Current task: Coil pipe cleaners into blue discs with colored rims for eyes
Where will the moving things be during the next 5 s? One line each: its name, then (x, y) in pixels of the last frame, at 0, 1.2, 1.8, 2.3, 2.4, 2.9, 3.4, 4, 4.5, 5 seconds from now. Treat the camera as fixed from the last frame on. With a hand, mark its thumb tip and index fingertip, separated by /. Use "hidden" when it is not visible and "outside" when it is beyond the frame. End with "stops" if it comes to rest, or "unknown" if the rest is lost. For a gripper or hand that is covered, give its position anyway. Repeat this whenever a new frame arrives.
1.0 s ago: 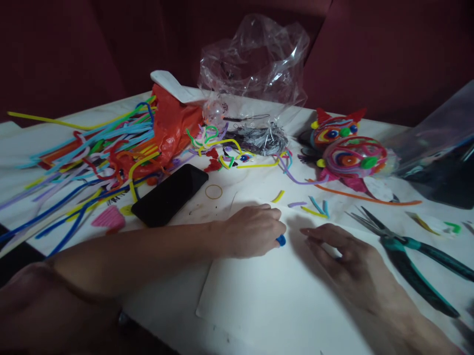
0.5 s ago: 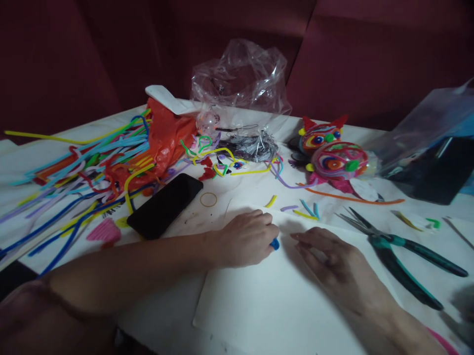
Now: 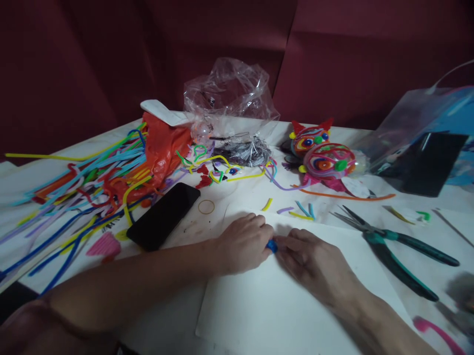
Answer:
left hand: (268, 245)/(266, 242) (266, 245)/(263, 249) (264, 244)/(263, 245) (264, 250)/(260, 256) (265, 253)/(259, 260) (261, 255)/(260, 258) (259, 255)/(256, 262) (255, 263)/(256, 259) (260, 270)/(256, 261) (262, 268)/(260, 253)
right hand: (286, 250)/(274, 250) (279, 250)/(274, 256) stops

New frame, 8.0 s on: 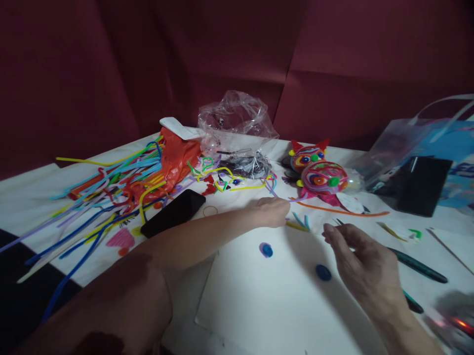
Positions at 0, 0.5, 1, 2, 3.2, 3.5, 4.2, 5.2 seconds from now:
short yellow pipe cleaner piece: (266, 214) (266, 214) (269, 211) (265, 261) (266, 260) (263, 260) (265, 267) (262, 247)
short purple pipe cleaner piece: hidden (257, 228) (254, 225) (246, 221) stops
left hand: (280, 220)/(282, 218) (250, 232)/(258, 233) (268, 215)/(263, 213) (269, 261)/(263, 261) (267, 273)/(264, 269) (262, 271)/(258, 263) (263, 281)/(260, 272) (257, 248)/(264, 242)
right hand: (326, 226)/(327, 240) (299, 239)/(298, 243) unknown

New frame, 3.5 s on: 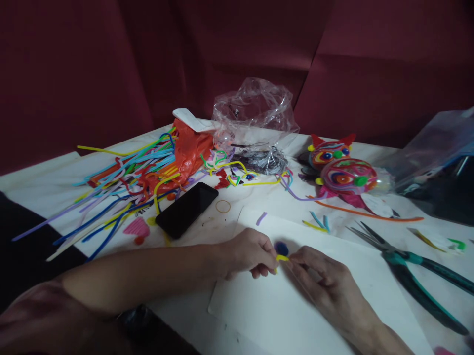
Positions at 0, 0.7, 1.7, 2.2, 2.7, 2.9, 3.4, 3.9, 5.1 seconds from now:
short yellow pipe cleaner piece: (281, 258) (282, 265) (277, 244) (274, 242) (275, 243) (275, 245) (276, 245) hidden (275, 242)
left hand: (278, 269)/(274, 261) (279, 280)/(276, 271) (272, 246)/(279, 240) (277, 249)/(273, 247) (278, 251)/(275, 247) (277, 251)/(275, 247) (274, 249)/(271, 248) (273, 248)/(267, 251) (267, 252)/(265, 253)
right hand: (293, 263)/(287, 271) (289, 262)/(287, 268) (287, 236)/(283, 243) (290, 238)/(283, 241) (288, 242)/(281, 246) (285, 247)/(280, 249) stops

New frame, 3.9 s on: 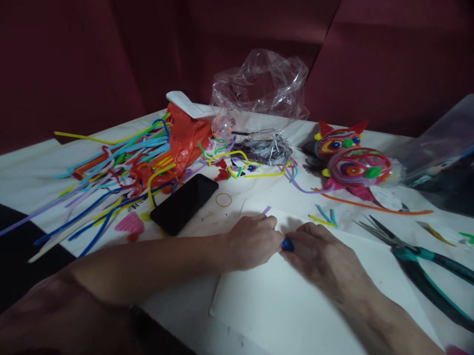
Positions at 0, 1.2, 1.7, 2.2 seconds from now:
left hand: (278, 244)/(271, 247) (272, 248)/(270, 250) (271, 248)/(270, 246) (274, 269)/(272, 260)

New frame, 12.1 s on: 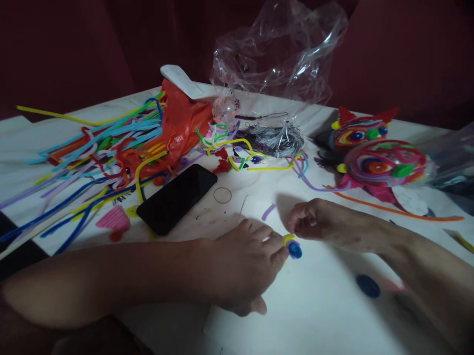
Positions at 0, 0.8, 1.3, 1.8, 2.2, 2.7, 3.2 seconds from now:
right hand: (295, 233)/(295, 239) (298, 236)/(291, 245) (303, 236)/(294, 249) (300, 238)/(296, 244) (298, 244)/(291, 248) (303, 240)/(293, 245) (300, 247)/(285, 250)

